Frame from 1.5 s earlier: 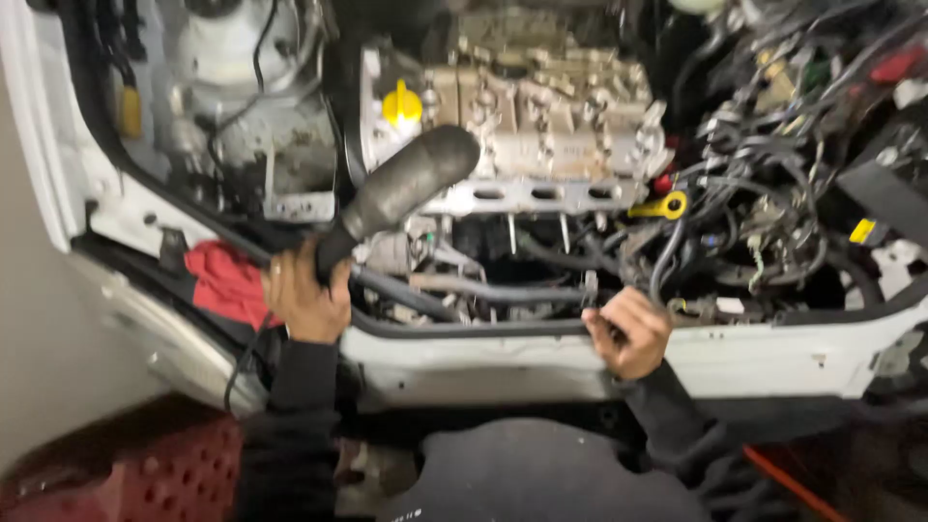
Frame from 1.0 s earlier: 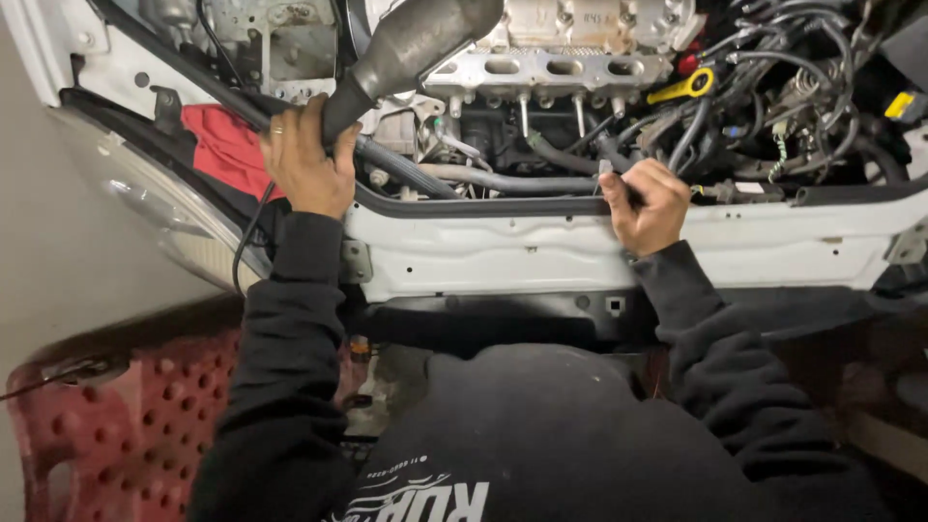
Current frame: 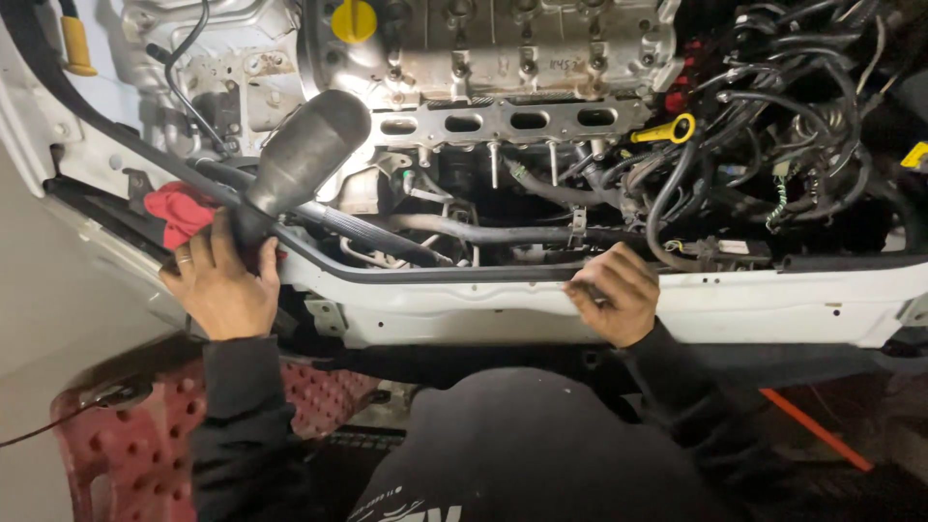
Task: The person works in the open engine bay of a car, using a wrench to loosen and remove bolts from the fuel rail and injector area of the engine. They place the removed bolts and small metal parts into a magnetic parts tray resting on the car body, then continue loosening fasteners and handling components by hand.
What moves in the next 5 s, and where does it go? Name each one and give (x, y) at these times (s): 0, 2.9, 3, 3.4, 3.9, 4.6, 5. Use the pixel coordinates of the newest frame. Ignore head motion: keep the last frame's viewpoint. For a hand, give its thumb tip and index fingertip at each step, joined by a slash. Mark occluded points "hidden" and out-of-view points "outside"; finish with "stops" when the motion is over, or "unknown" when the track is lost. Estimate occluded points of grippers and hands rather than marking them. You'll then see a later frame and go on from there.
grey handheld work lamp: (296, 162) (267, 199) stops
black fuel rail with injectors: hidden hidden hidden (501, 211) (469, 232) (468, 193) (461, 167)
right hand: (559, 277)/(581, 283) (582, 328)/(597, 327) (577, 314)/(591, 312) (611, 243)/(675, 168) (601, 230)/(599, 213) (497, 194)/(519, 206) (549, 243)/(559, 191)

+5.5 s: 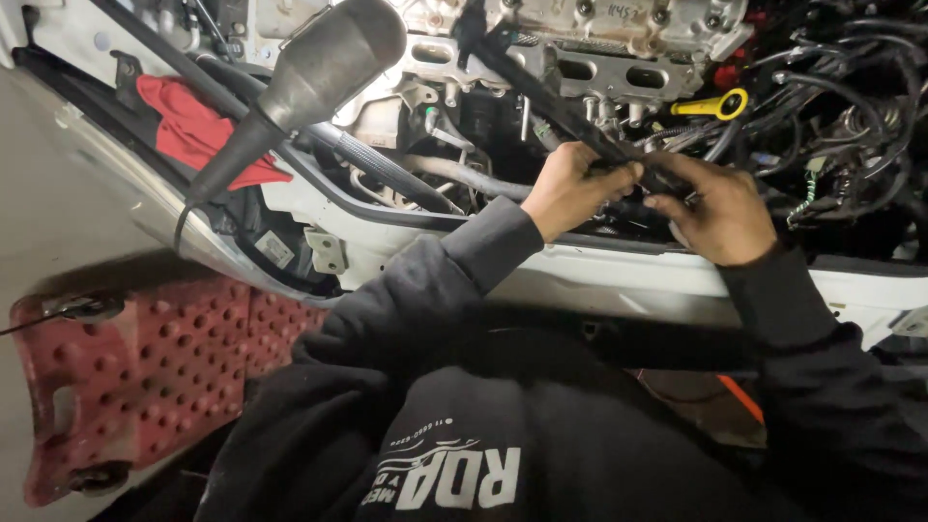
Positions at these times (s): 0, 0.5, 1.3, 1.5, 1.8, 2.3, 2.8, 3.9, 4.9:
black fuel rail with injectors: (563, 116) (579, 160) (557, 167) (542, 158) (537, 149) (533, 143) stops
left hand: (632, 172)/(633, 167) (472, 198)/(473, 183) (429, 176)/(428, 170) (444, 171)/(430, 165) (434, 156)/(431, 158) (428, 139)/(430, 137) (428, 147)/(431, 136) (440, 117)/(463, 122) (441, 113)/(459, 121)
right hand: (649, 205)/(652, 154) (673, 208)/(671, 171) (650, 190)/(636, 162) (630, 188)/(621, 160) (618, 174)/(608, 144) (607, 168)/(601, 139) (603, 162)/(628, 134) (606, 157)/(644, 128) (615, 160)/(645, 132)

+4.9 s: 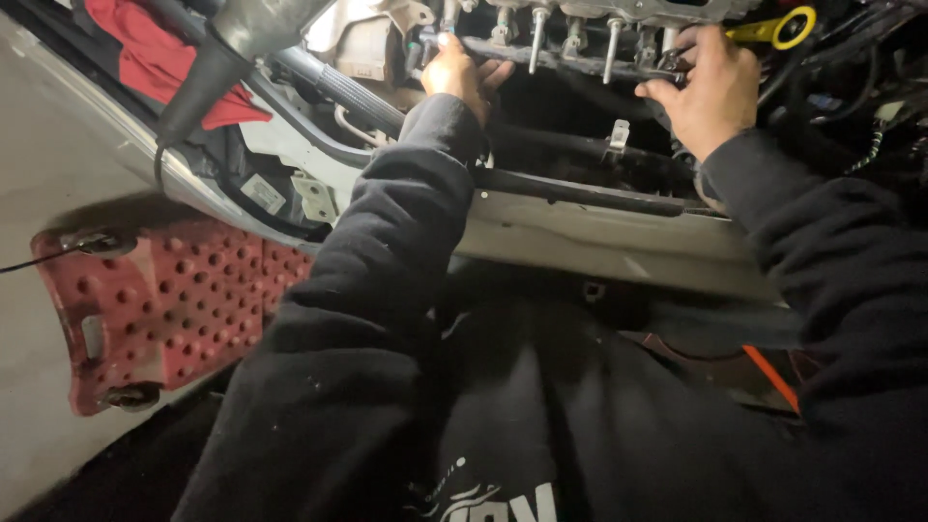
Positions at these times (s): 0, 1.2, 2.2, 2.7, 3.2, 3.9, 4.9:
black fuel rail with injectors: (551, 59) (555, 63) (550, 63) (548, 59) (548, 68) (554, 71) (578, 79)
left hand: (444, 31)/(467, 42) (507, 27)/(512, 58) (573, 54)/(574, 78) (576, 44)/(574, 62) (578, 49)/(578, 73) (566, 63)/(569, 73) (506, 188)/(499, 161)
right hand: (646, 91)/(687, 54) (639, 94)/(685, 63) (647, 101)/(694, 63) (642, 98)/(678, 68) (642, 97)/(686, 61) (642, 109)/(687, 78) (693, 82)/(697, 78)

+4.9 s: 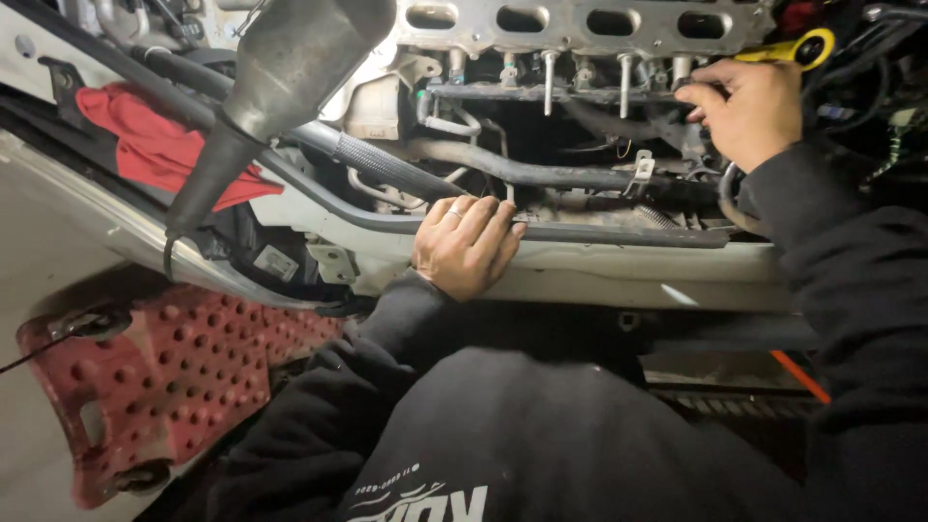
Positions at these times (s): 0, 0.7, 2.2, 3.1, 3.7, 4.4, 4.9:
left hand: (519, 228)/(509, 202) (508, 235)/(505, 198) (501, 238)/(506, 200) (495, 236)/(501, 198) (492, 234)/(497, 195) (499, 240)/(502, 203) (526, 235)/(506, 195)
right hand: (684, 89)/(688, 84) (559, 149)/(572, 130) (440, 144)/(454, 135) (433, 133)/(455, 126) (436, 132)/(457, 123) (509, 185)/(512, 151) (475, 168)/(459, 123)

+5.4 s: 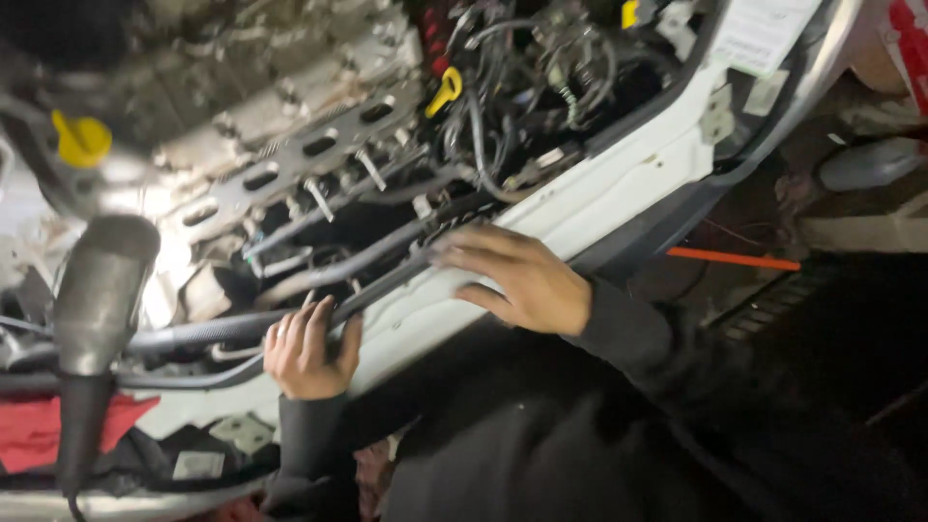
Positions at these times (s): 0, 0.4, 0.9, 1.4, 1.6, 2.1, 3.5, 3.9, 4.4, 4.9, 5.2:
black square parts tray: hidden hidden outside outside outside outside (631, 36) (630, 37) (626, 47) stops
left hand: (352, 314)/(326, 295) (422, 215)/(406, 190) outside outside outside outside outside outside outside outside (620, 22)/(606, 23)
right hand: (456, 297)/(438, 258) (659, 197)/(669, 170) (603, 112)/(610, 77) (586, 123)/(591, 95) (586, 115)/(593, 91) (582, 110)/(597, 84) (614, 125)/(635, 104) (618, 122)/(633, 106) (607, 138)/(630, 117) stops

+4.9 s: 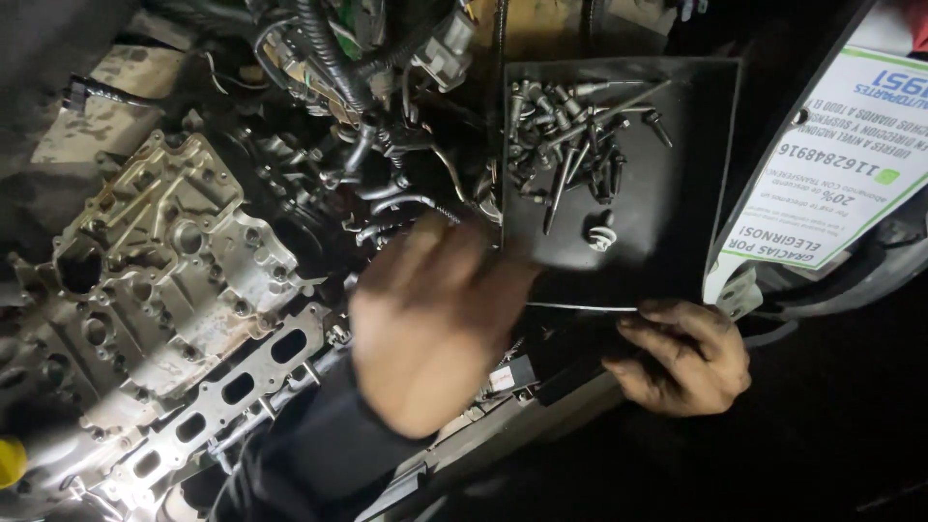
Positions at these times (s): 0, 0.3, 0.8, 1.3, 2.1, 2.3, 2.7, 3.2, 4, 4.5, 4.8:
small metal bolt: hidden hidden (492, 223) (470, 244) (498, 185) (501, 175) hidden hidden hidden hidden hidden
left hand: (521, 274)/(524, 248) (574, 221)/(554, 218) (491, 238)/(494, 219) (454, 251)/(480, 225) (491, 191)/(527, 165) (527, 178)/(549, 154) (581, 156)/(600, 134) (596, 195)/(605, 181) (627, 147)/(628, 140) (628, 150)/(629, 144) (637, 144)/(634, 147)

